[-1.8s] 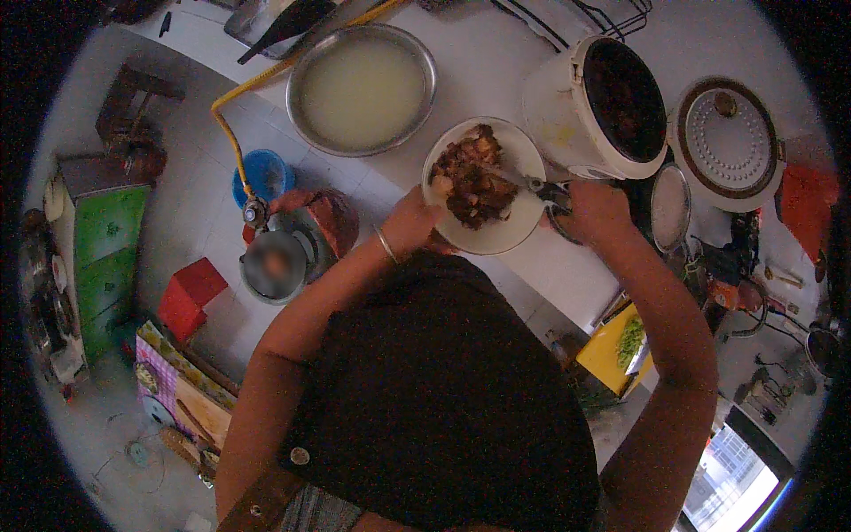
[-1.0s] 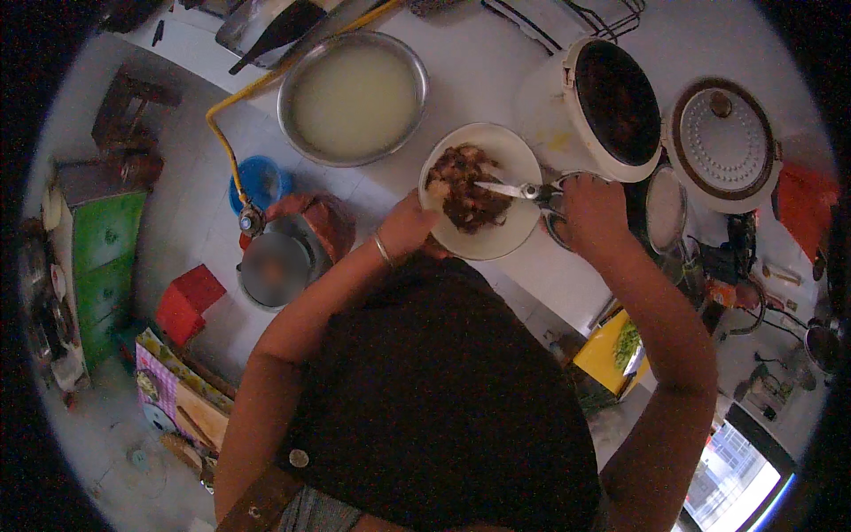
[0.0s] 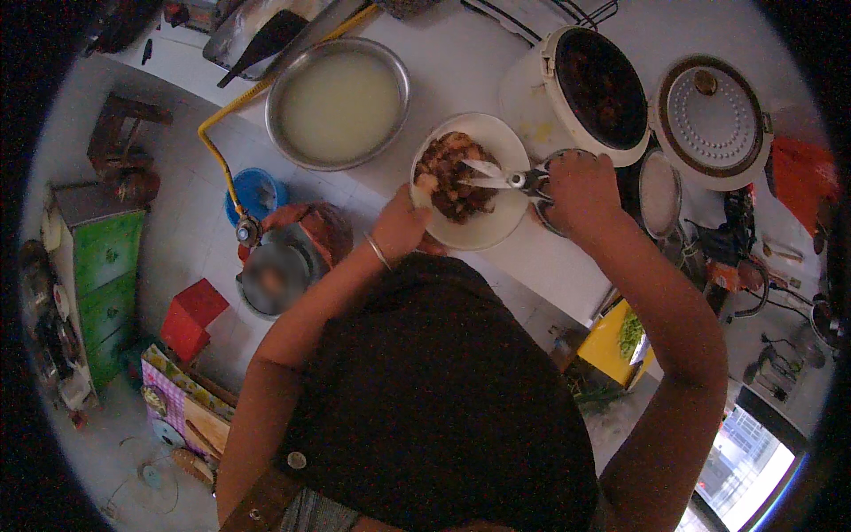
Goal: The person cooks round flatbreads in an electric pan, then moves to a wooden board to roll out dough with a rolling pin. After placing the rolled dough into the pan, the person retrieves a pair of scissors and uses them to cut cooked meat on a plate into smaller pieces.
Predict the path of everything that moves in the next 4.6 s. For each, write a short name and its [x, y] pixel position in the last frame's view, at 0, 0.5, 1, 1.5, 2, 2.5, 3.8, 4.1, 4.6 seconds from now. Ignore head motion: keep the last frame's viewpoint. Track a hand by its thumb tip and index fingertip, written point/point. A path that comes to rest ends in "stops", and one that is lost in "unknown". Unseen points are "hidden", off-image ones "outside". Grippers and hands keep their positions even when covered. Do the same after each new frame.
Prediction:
black-handled kitchen scissors: [517, 180] [494, 179] [520, 197] [547, 213] [519, 201] [501, 184] [514, 201] [502, 201] [526, 188]
left hand: [429, 211]/[430, 196] [428, 222]/[427, 195] [418, 214]/[415, 191] [410, 223]/[414, 194] [432, 209]/[428, 187] [435, 206]/[433, 188] [435, 213]/[435, 188] [436, 216]/[434, 193] [440, 227]/[436, 196]
right hand: [555, 190]/[562, 184] [525, 198]/[533, 188] [526, 235]/[556, 218] [568, 242]/[589, 216] [552, 213]/[557, 191] [542, 178]/[544, 175] [544, 222]/[549, 213] [526, 216]/[537, 203] [555, 196]/[561, 189]

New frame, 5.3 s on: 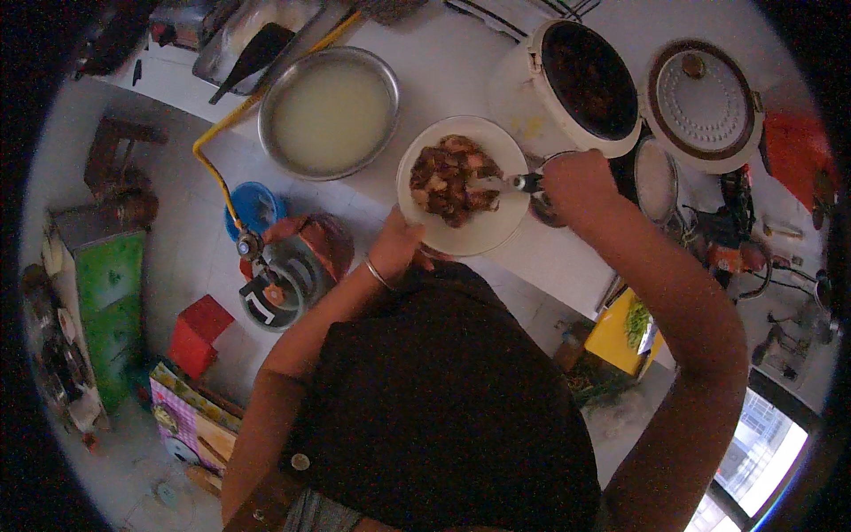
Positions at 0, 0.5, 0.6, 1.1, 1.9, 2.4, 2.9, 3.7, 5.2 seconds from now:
black-handled kitchen scissors: [519, 182] [514, 180] [527, 168] [517, 181] [519, 169] [519, 169] [513, 202] [515, 203] [537, 192]
right hand: [563, 197]/[563, 192] [554, 189]/[557, 185] [566, 175]/[570, 165] [557, 187]/[559, 180] [553, 166]/[557, 156] [560, 165]/[559, 156] [549, 192]/[554, 182] [543, 224]/[557, 206] [566, 216]/[578, 193]

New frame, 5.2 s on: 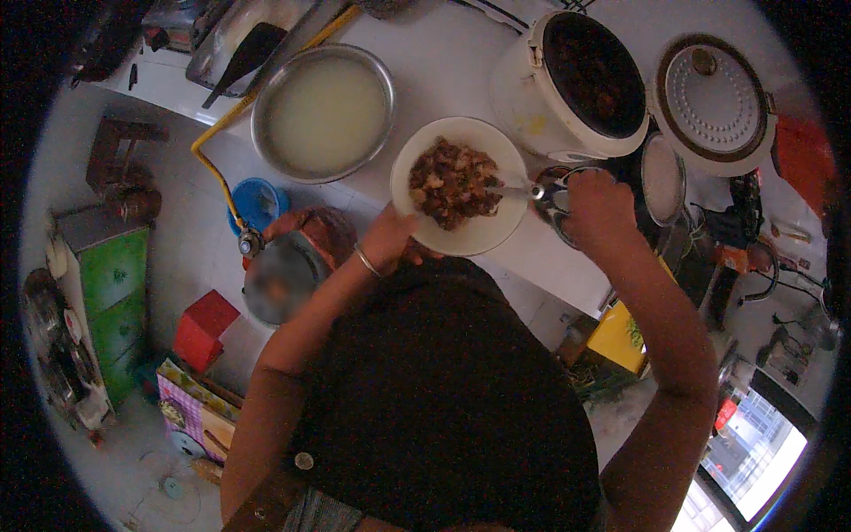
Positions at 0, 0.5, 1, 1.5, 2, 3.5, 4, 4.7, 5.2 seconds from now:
black-handled kitchen scissors: [539, 192] [505, 187] [528, 187] [521, 219] [510, 216] [513, 167] [503, 187] [495, 187] [526, 185]
left hand: [422, 215]/[425, 209] [418, 219]/[418, 197] [422, 218]/[426, 210] [421, 223]/[422, 206] [438, 235]/[434, 206] [426, 201]/[426, 188] [434, 219]/[440, 199] [432, 221]/[435, 203] [425, 217]/[428, 202]
right hand: [568, 216]/[581, 193] [537, 184]/[541, 178] [567, 200]/[569, 194] [524, 257]/[566, 238] [512, 248]/[552, 231] [555, 185]/[558, 180] [523, 221]/[543, 208] [517, 214]/[535, 201] [533, 215]/[544, 216]

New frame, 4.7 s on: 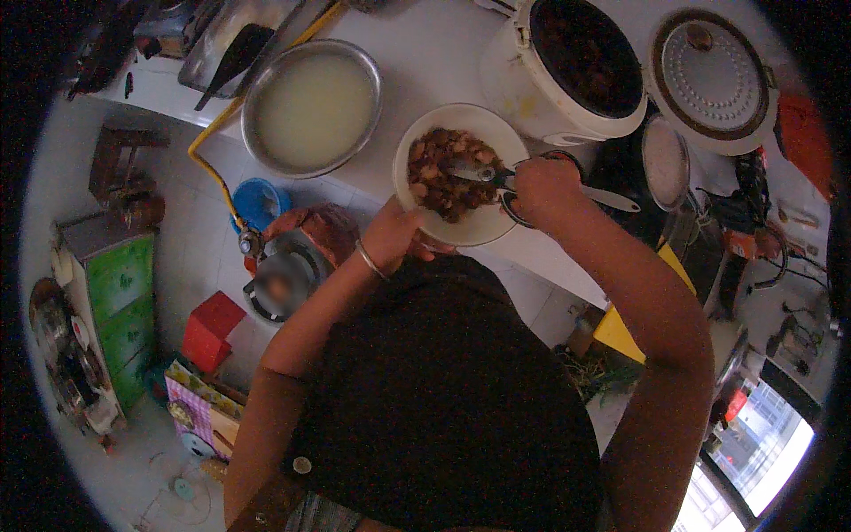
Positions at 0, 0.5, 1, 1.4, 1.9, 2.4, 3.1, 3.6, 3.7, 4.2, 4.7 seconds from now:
black-handled kitchen scissors: [491, 176] [523, 171] [551, 208] [600, 323] [584, 321] [537, 206] [501, 187] [495, 180] [503, 187] [507, 189] [515, 174]
bony piece of cooked meat: hidden [470, 121] [520, 154] [583, 366] [520, 410] [457, 453] stops
left hand: [427, 212]/[430, 194] [419, 208]/[423, 193] [409, 216]/[412, 194] [406, 223]/[408, 198] [413, 223]/[416, 219] [405, 225]/[412, 210] [416, 223]/[421, 213] [422, 221]/[427, 203] [420, 222]/[428, 205] stops
right hand: [515, 201]/[533, 188] [530, 202]/[542, 203] [574, 251]/[540, 255] [602, 353]/[569, 340] [610, 355]/[583, 297] [554, 259]/[565, 215] [530, 225]/[549, 182] [531, 191]/[535, 184] [546, 199]/[548, 190] [544, 191]/[546, 188] [553, 173]/[557, 166]

